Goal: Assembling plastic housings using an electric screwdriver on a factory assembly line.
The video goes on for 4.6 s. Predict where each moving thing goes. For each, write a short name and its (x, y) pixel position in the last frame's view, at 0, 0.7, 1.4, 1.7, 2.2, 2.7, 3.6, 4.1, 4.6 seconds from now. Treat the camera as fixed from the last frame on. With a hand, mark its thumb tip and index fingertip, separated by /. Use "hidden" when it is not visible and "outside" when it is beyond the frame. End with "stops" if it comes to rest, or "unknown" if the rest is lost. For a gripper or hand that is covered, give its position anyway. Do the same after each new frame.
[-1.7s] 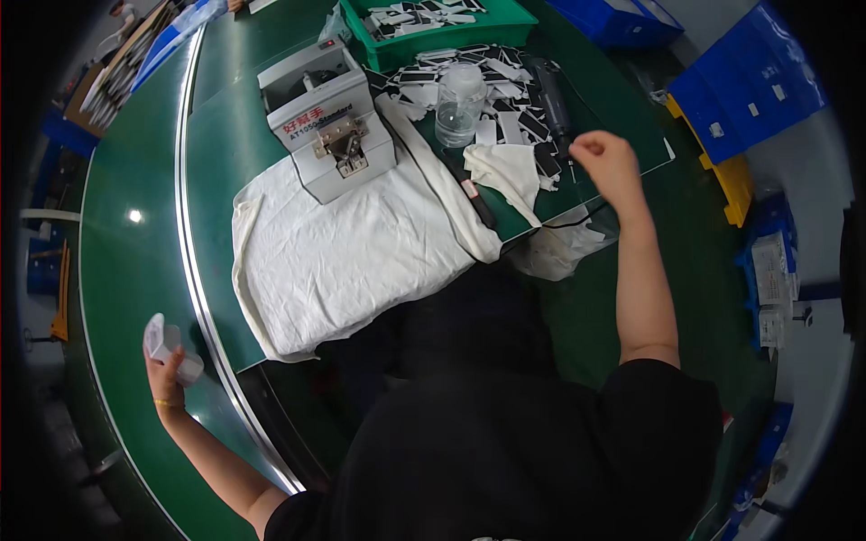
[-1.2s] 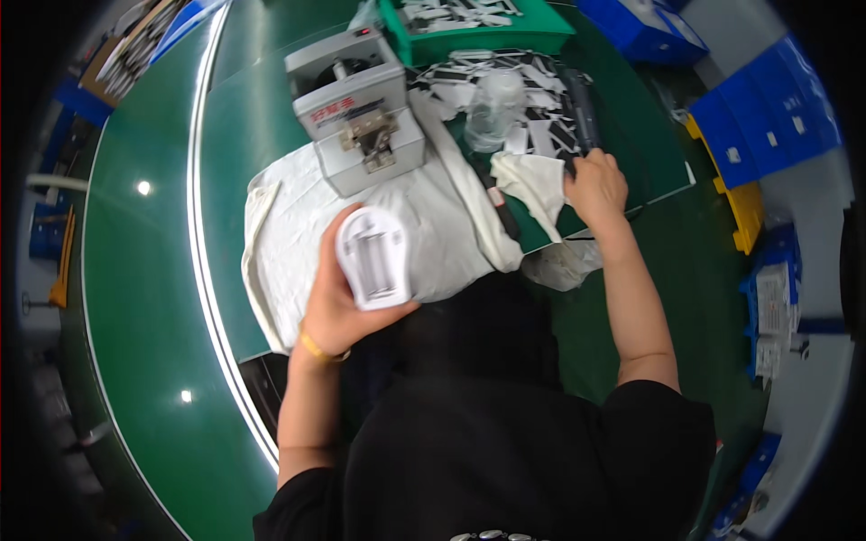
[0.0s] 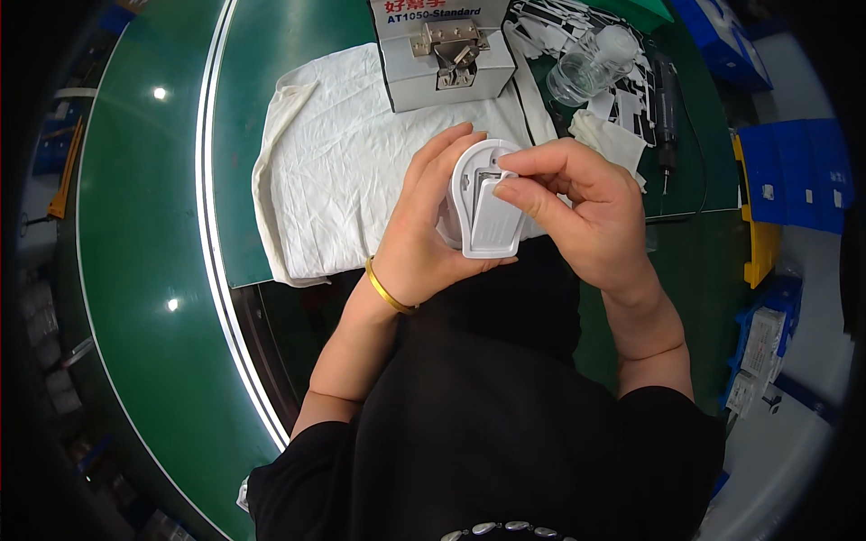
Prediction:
white toilet-shaped plastic housing: (483, 197) (488, 211) (453, 218) (486, 214) (482, 218) (493, 220) (501, 216) stops
black electric screwdriver: (666, 115) (666, 115) (666, 115) (666, 115) (660, 99) (676, 26) outside (609, 76) (569, 95)
white battery cover: (495, 216) (498, 233) (451, 229) (488, 224) stops
left hand: (503, 259)/(480, 140) (493, 224)/(475, 144) (438, 208)/(448, 174) (482, 209)/(474, 160) (495, 247)/(493, 191) (489, 257)/(504, 207) (491, 255)/(502, 202) stops
right hand: (509, 196)/(503, 167) (511, 211)/(505, 142) (402, 16)/outside outside (651, 90)/(662, 103) (702, 17)/outside outside (561, 118)/outside (526, 131)/(573, 24)

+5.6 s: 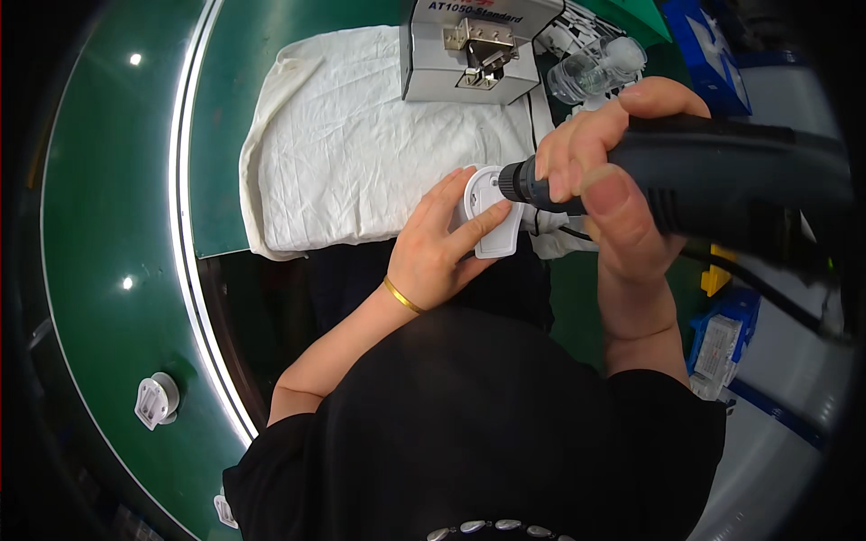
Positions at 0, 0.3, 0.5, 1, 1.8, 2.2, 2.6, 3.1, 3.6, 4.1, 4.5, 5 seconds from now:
white toilet-shaped plastic housing: (492, 211) (476, 205) (460, 199) (123, 186) (148, 132) stops
white toilet-shaped plastic housing: (157, 400) (157, 400) (157, 400) (157, 400) (141, 330) (519, 253) (504, 212) (486, 207) (491, 214) (499, 212) (510, 218) (473, 224)
black electric screwdriver: (683, 183) (713, 152) (692, 154) (687, 145) (669, 150) (675, 151) (675, 151) (675, 151) (675, 151) (675, 151) (675, 151) (672, 137)
white battery cover: hidden hidden hidden hidden hidden hidden (658, 130) (511, 226) (507, 235) (503, 239) (516, 232) (471, 228)
left hand: (484, 255)/(511, 208) (478, 263)/(509, 248) (420, 224)/(442, 204) (163, 185)/(128, 198) (145, 334)/(126, 324) (420, 244)/(423, 148) (507, 266)/(463, 144) (501, 239)/(465, 152) (493, 239)/(482, 161) (494, 241)/(467, 151) (517, 270)/(493, 158) (485, 261)/(438, 160)
right hand: (594, 173)/(625, 72) (683, 119)/(696, 96) (663, 119)/(679, 103) (662, 118)/(674, 97) (658, 127)/(660, 126) (623, 152)/(631, 152) (653, 142)/(655, 125) (530, 215)/(530, 174) (517, 223)/(516, 180) (514, 229)/(513, 151) (558, 196)/(552, 148) (686, 123)/(667, 117)

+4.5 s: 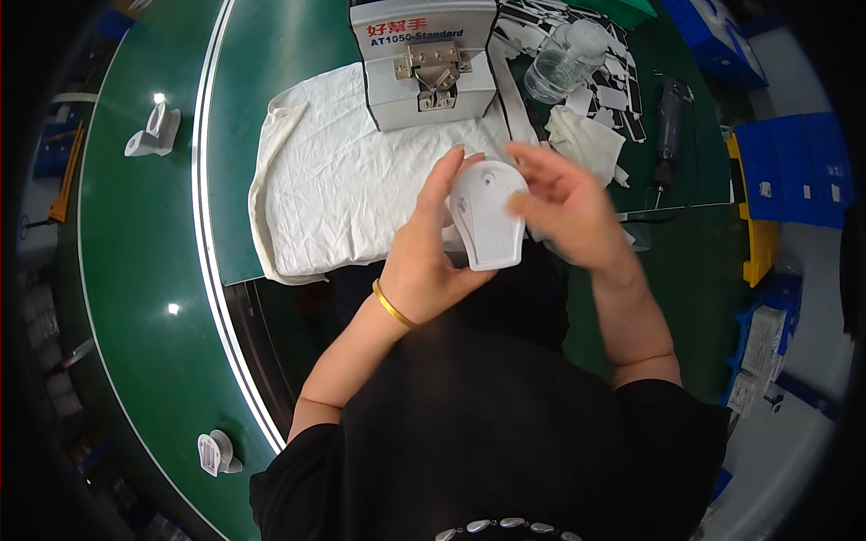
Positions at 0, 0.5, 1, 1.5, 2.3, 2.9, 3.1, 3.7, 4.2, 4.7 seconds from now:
white toilet-shaped plastic housing: (487, 214) (442, 219) (462, 223) (467, 225) (473, 223) (484, 222) (485, 222) (429, 218) (141, 257) (153, 211)
white toilet-shaped plastic housing: (216, 453) (216, 453) (216, 453) (216, 453) (216, 453) (216, 453) (216, 453) (216, 453) (216, 453) (192, 369)
black electric screwdriver: (668, 131) (666, 119) outside (269, 72) (225, 208) (212, 195) (207, 191) (669, 114) (646, 126) (646, 148)
white battery cover: (491, 225) (446, 227) (460, 232) (461, 234) (462, 233) (467, 231) (469, 231) hidden hidden hidden
left hand: (501, 267)/(445, 149) (469, 262)/(403, 163) (461, 259)/(468, 212) (463, 260)/(466, 216) (466, 257)/(465, 209) (470, 257)/(468, 208) (471, 257)/(470, 208) (404, 251)/(423, 228) (188, 218)/(177, 235) (202, 376)/(169, 359)
right hand: (530, 182)/(522, 138) (674, 98)/(658, 99) outside (344, 3)/outside (452, 163)/(463, 64) (453, 149)/(464, 72) (457, 142)/(475, 54) (656, 89)/(668, 90) (649, 100)/(653, 100) (643, 115)/(648, 114)

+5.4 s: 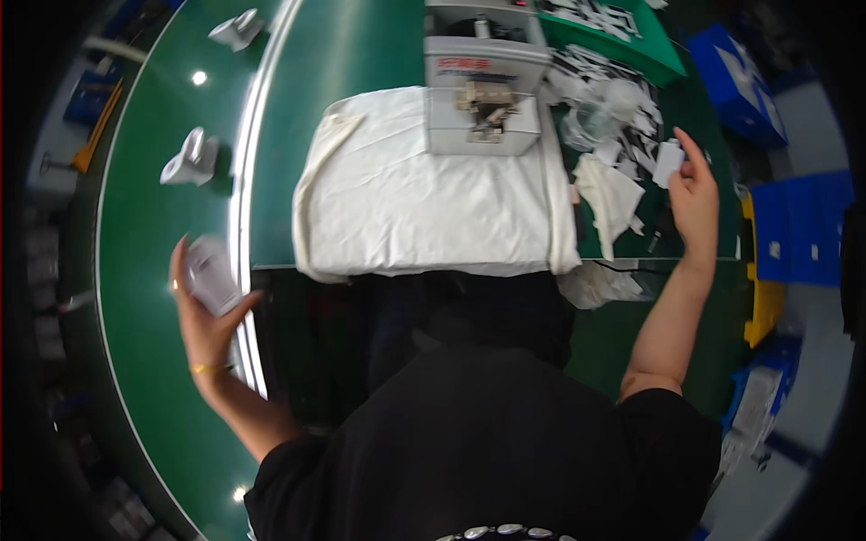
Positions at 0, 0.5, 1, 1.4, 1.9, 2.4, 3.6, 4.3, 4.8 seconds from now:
white toilet-shaped plastic housing: (211, 275) (459, 260) (465, 261) (476, 267) (495, 255) (482, 248) (499, 254) stops
black electric screwdriver: (667, 210) (667, 210) (667, 210) (667, 210) (681, 188) (641, 106) (500, 280) (508, 243) (519, 210)
white battery cover: (667, 164) (466, 271) (464, 273) (474, 285) (493, 266) (480, 259) (488, 267) stops
left hand: (257, 298)/(192, 242) (487, 319)/(458, 201) (469, 298)/(452, 211) (479, 296)/(474, 217) (506, 302)/(490, 211) (496, 286)/(497, 238) (495, 289)/(500, 247) stops
right hand: (672, 177)/(672, 133) (480, 265)/(476, 225) (470, 264)/(481, 186) (485, 265)/(484, 199) (673, 171)/(697, 175) (658, 91)/(672, 45) (474, 247)/(506, 153) (482, 222)/(512, 151) (485, 208)/(509, 142)

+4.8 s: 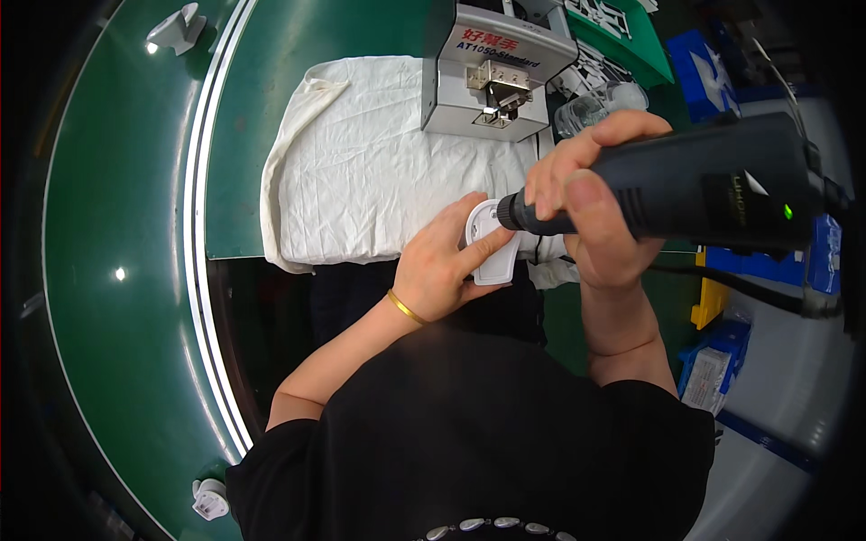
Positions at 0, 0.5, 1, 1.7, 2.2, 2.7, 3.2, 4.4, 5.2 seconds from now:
white toilet-shaped plastic housing: (491, 242) (470, 228) (50, 185) (204, 64) stops
white toilet-shaped plastic housing: (210, 498) (210, 498) (210, 498) (200, 484) (293, 285) (460, 200) (474, 201) (496, 251) (512, 253)
black electric screwdriver: (663, 189) (706, 163) (646, 177) (662, 178) stops
white battery cover: hidden hidden hidden hidden hidden hidden hidden (601, 196) (563, 259)
small white rag: (600, 189) (600, 189) (600, 189) (600, 189) (600, 189) (588, 183) (580, 164) stops
left hand: (496, 280)/(512, 231) (460, 275)/(492, 265) (173, 161)/(151, 171) (165, 462)/(168, 469) (197, 279)/(201, 228) (429, 169)/(452, 153) (471, 220)/(465, 160) (548, 297)/(515, 177) (559, 269)/(533, 174)
right hand: (568, 182)/(599, 116) (684, 137)/(694, 140) (643, 160)/(644, 159) (655, 139)/(669, 132) (589, 144)/(607, 135) (584, 185)/(596, 171) (545, 197)/(547, 162) (620, 183)/(620, 137) (575, 245)/(545, 174)

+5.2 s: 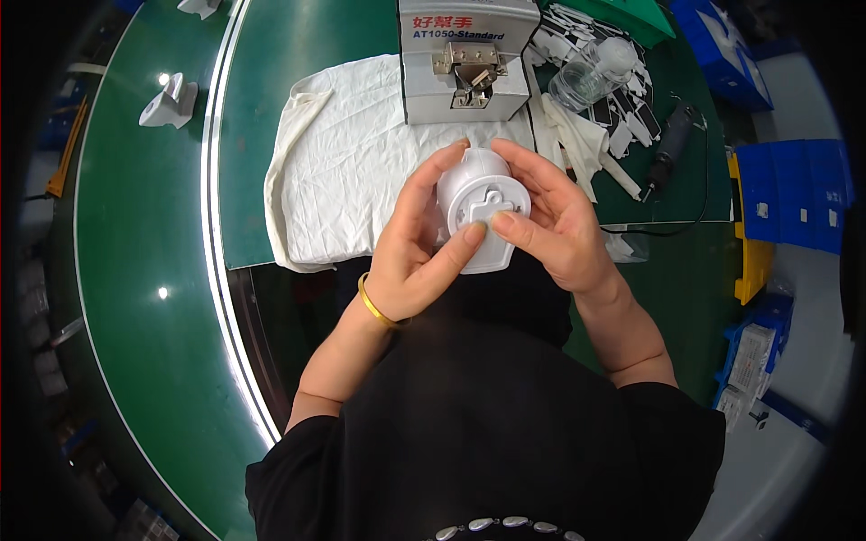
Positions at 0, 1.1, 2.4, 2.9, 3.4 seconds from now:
white toilet-shaped plastic housing: (482, 212) (470, 198) (461, 207) (451, 216) (447, 218)
black electric screwdriver: (671, 146) (688, 143) (596, 48) (607, 185) (586, 182)
white battery cover: (489, 233) (478, 214) (481, 224) stops
left hand: (481, 242)/(461, 154) (489, 258)/(468, 172) (487, 252)/(489, 195) (483, 257)/(489, 205) (483, 258)/(488, 205)
right hand: (497, 222)/(492, 147) (698, 132)/(690, 99) (520, 47)/outside (500, 179)/(544, 94) (506, 169)/(542, 96)

